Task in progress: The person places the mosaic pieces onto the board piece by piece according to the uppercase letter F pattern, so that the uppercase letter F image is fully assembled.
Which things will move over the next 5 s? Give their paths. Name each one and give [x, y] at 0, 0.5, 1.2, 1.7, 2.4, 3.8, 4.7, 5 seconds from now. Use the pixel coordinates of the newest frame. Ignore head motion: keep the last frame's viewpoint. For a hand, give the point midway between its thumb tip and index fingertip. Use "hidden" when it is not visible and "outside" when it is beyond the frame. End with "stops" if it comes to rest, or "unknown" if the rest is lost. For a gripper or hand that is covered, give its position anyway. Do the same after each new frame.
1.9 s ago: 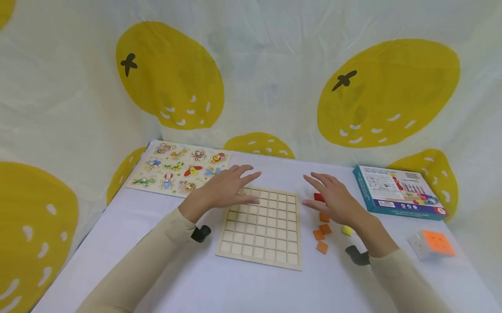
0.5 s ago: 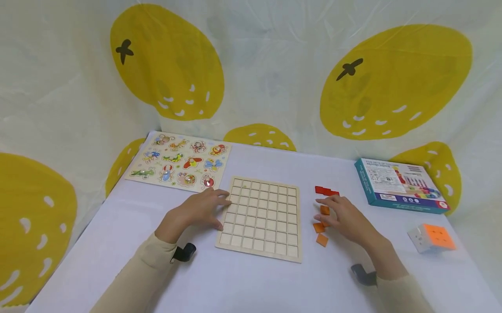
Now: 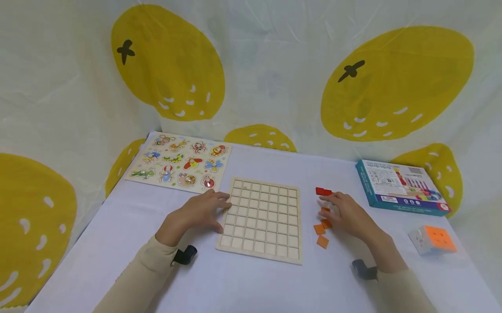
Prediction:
red square tile: [320, 191] [320, 191] [320, 191] [319, 188] [284, 186] [262, 193] stops
right hand: [325, 209] [323, 194] [325, 195] [324, 192] [288, 189] [265, 197] stops

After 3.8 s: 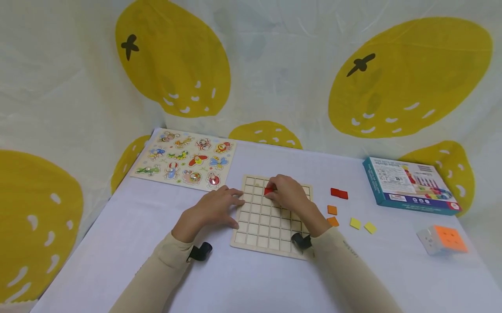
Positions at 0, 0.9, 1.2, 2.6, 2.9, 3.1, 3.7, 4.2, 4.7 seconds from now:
red square tile: [335, 192] [335, 192] [335, 192] [335, 192] [335, 191] [335, 192] [337, 189] [329, 181] [309, 182]
right hand: [271, 195] [271, 195] [270, 194] [337, 194] [340, 195] [340, 195] [341, 193] [333, 184] [316, 185]

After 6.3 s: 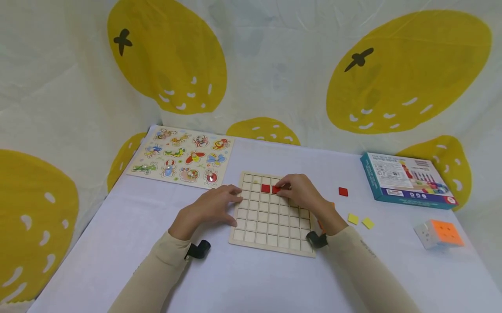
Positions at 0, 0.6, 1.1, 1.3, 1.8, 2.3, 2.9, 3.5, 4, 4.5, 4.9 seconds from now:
red square tile: [343, 191] [343, 191] [343, 191] [343, 191] [343, 191] [343, 191] [344, 191] [343, 193] [343, 193] [335, 188] [308, 186]
right hand: [281, 192] [280, 192] [280, 192] [281, 192] [296, 192] [336, 188] [347, 195] [348, 196] [348, 197] [338, 192] [314, 188]

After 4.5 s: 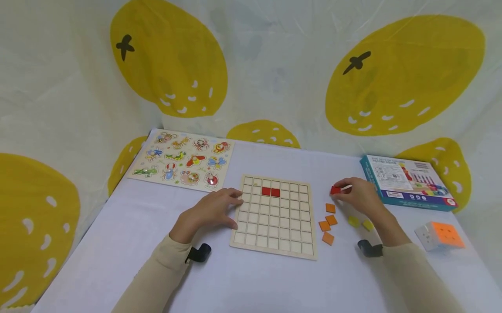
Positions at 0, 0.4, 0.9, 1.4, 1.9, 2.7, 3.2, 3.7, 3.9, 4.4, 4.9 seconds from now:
red square tile: [335, 190] [308, 188] [289, 192] [286, 193] stops
right hand: [338, 194] [314, 190] [295, 194] [293, 194] [291, 195] [292, 195] [313, 195] [333, 203] [335, 207] stops

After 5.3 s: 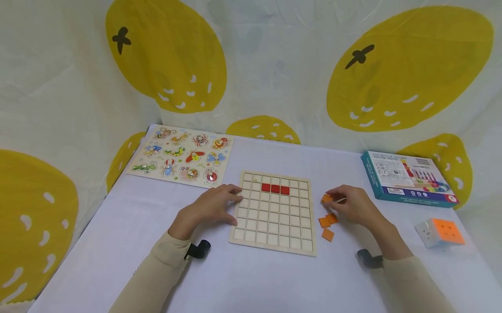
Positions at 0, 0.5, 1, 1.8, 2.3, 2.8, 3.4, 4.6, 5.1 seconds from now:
orange square tile: [326, 200] [309, 198] [282, 198] [267, 196] stops
right hand: [331, 201] [314, 199] [288, 200] [274, 200] [272, 200] [272, 200] [273, 201] [338, 221] [339, 222]

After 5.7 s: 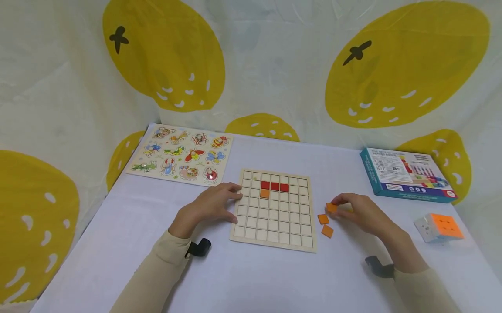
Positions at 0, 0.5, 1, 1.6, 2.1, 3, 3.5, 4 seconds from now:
orange square tile: [332, 209] [306, 205] [275, 204] [266, 203] stops
right hand: [336, 211] [311, 207] [280, 207] [270, 205] [269, 207] [269, 208] [292, 206] [328, 211]

